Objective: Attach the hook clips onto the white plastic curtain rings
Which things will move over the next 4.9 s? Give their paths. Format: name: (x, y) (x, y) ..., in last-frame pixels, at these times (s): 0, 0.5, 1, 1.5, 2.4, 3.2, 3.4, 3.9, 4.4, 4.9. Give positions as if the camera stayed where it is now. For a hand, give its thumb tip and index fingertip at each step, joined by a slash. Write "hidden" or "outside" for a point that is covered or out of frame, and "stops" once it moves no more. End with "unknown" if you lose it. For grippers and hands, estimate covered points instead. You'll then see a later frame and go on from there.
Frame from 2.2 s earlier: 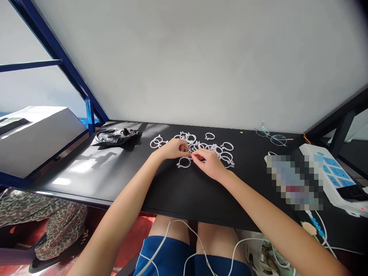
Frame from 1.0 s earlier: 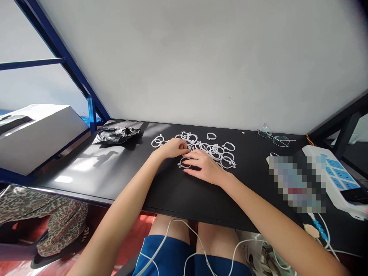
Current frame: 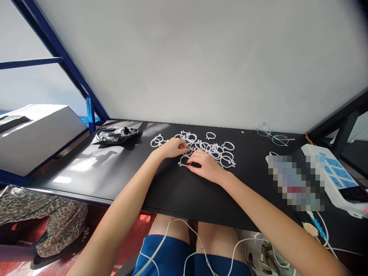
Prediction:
white plastic curtain ring: (185, 161) (186, 161) (186, 161) (188, 159) (190, 152) (192, 149) (192, 150) (191, 153) stops
right hand: (188, 166)/(187, 166) (188, 166)/(189, 168) (188, 166)/(191, 169) (188, 165)/(191, 168) (193, 156)/(194, 159) (197, 151)/(193, 149) (196, 152)/(192, 148) (194, 155)/(189, 152) (191, 159)/(188, 159) (192, 158)/(189, 160)

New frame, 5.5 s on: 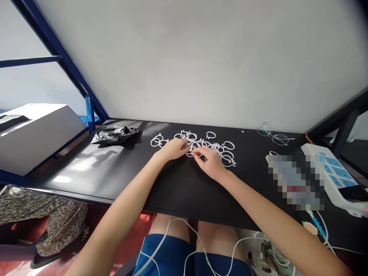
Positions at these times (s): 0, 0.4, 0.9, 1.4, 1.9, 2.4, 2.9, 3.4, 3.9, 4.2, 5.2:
small white hook clip: hidden (189, 144) (190, 136) (193, 141) (194, 144) hidden hidden hidden hidden hidden hidden
left hand: (188, 148)/(185, 150) (190, 147)/(186, 150) (191, 139)/(189, 143) (192, 143)/(192, 144) (194, 150)/(196, 147) (195, 150)/(194, 148) (197, 149)/(199, 144) (198, 150)/(202, 138) (199, 151)/(199, 146) (199, 151)/(196, 149) (198, 152)/(192, 153)
right hand: (196, 154)/(191, 155) (199, 151)/(192, 153) (199, 150)/(193, 150) (199, 150)/(194, 145) (198, 151)/(194, 143) (196, 154)/(192, 145) (197, 153)/(193, 144) (198, 154)/(192, 148) (198, 154)/(192, 150) (198, 154)/(192, 151) (198, 157)/(191, 153)

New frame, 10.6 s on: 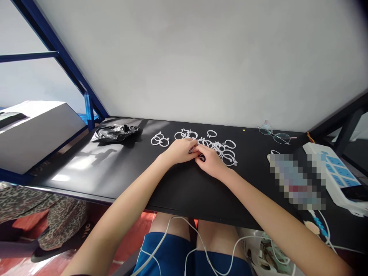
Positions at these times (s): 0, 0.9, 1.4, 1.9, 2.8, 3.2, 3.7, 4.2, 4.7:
left hand: (197, 152)/(193, 152) (198, 151)/(192, 152) (198, 151)/(193, 152) (197, 152)/(192, 152) (197, 150)/(195, 149) (198, 149)/(196, 148) (198, 148)/(195, 149) (197, 148)/(195, 149) (197, 145)/(195, 144)
right hand: (199, 158)/(194, 156) (199, 157)/(194, 156) (199, 158)/(194, 156) (199, 157)/(193, 156) (199, 155)/(195, 154) (199, 154)/(195, 153) (198, 153)/(195, 147) (198, 152)/(194, 150) (201, 149)/(196, 146)

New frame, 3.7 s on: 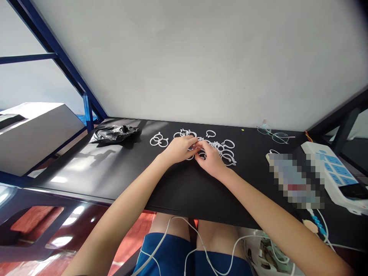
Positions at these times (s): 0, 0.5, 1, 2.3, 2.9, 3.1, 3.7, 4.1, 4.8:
white plastic curtain ring: (194, 147) (195, 147) (196, 145) (201, 141) stops
right hand: (197, 153)/(194, 147) (197, 152)/(194, 150) (200, 149)/(195, 146) (204, 144)/(205, 140) (202, 145)/(201, 142) (201, 147)/(200, 142) (204, 144)/(202, 142) stops

